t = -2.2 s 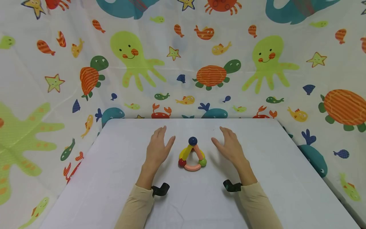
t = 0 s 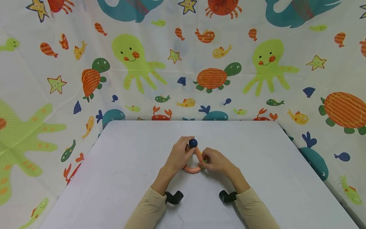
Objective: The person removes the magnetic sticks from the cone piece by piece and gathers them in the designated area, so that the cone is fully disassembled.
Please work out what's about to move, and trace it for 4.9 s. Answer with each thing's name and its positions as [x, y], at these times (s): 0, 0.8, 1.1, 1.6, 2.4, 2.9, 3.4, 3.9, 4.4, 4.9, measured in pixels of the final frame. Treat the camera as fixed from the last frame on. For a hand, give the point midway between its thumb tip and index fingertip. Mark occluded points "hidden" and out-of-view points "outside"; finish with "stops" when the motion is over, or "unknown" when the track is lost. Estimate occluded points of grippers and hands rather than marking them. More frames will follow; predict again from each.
dark blue magnetic ball: [193, 143] [193, 143] [193, 144] [193, 144] [192, 145] [191, 145] [189, 145] [178, 140] [165, 137] [156, 136]
left hand: [192, 144] [192, 145] [192, 144] [192, 145] [192, 146] [191, 147] [189, 147] [179, 140] [165, 136] [153, 136]

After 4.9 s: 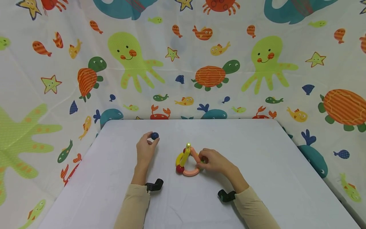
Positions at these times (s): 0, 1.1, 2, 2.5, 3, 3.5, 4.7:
dark blue magnetic ball: [154, 135] [152, 143] stops
left hand: [151, 136] [149, 144] [149, 142] [152, 137] [164, 134] [179, 140] [186, 147]
right hand: [194, 165] [194, 165] [194, 165] [194, 162] [192, 155] [190, 153] [191, 152]

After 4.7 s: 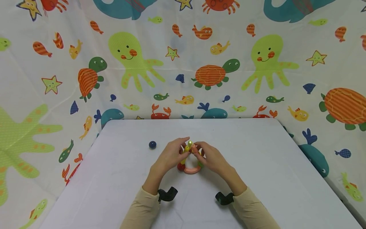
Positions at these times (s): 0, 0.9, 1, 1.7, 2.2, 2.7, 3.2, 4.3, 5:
straight pink magnetic stick: [195, 151] [198, 150] [199, 150] [206, 147] [212, 150] [212, 155] stops
straight yellow magnetic stick: [185, 155] [184, 150] [183, 150] [175, 149] [172, 155] [174, 158] [174, 161] [168, 165] [168, 165]
ring of curved magnetic sticks and balls: [191, 162] [191, 160] [191, 160] [192, 153] stops
left hand: [187, 147] [186, 151] [185, 151] [172, 149] [166, 155] [169, 161] [170, 164] [179, 151] [194, 151]
right hand: [191, 151] [194, 150] [194, 149] [202, 144] [209, 150] [207, 157] [206, 158] [206, 157] [202, 158]

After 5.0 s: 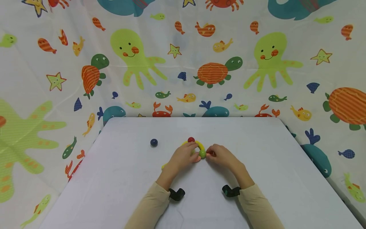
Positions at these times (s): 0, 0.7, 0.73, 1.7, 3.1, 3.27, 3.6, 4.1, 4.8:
straight pink magnetic stick: [212, 155] [212, 154] [212, 154] [212, 154] [215, 155] [215, 155] [215, 155] [216, 148] [218, 134]
right hand: [204, 156] [204, 156] [204, 156] [204, 156] [210, 156] [211, 157] [212, 157] [212, 150] [217, 135]

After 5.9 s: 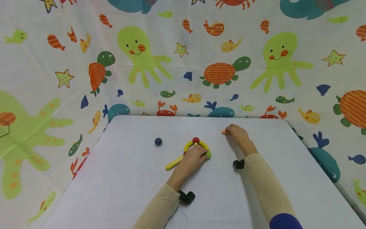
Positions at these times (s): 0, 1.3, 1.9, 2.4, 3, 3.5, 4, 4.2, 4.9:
straight yellow magnetic stick: [174, 163] [174, 163] hidden hidden hidden hidden [180, 165] [182, 172] [201, 182]
straight lime green magnetic stick: [196, 144] [196, 144] [196, 144] [196, 144] [198, 151] [198, 151] [200, 151] [200, 151] [202, 154]
left hand: [205, 155] [205, 154] [194, 145] [187, 144] [186, 146] [186, 148] [185, 148] [185, 147] [188, 149]
right hand: [225, 132] [216, 131] [206, 138] [197, 145] [193, 153] [194, 154] [194, 152] [195, 152] [197, 154]

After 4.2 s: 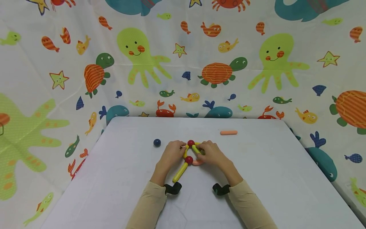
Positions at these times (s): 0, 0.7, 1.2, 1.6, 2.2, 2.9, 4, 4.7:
straight yellow magnetic stick: [180, 172] [199, 182] [207, 183] [208, 186] stops
straight lime green magnetic stick: [196, 150] [197, 153] [199, 153] [199, 154] [199, 154] [200, 153] [203, 149] [210, 143]
ring of curved magnetic sticks and balls: [196, 153] [197, 156] [199, 158] stops
left hand: [183, 147] [186, 150] [187, 152] [189, 154] stops
right hand: [193, 152] [195, 154] [193, 155] [191, 156] [190, 157] [191, 157] [195, 152] [203, 145]

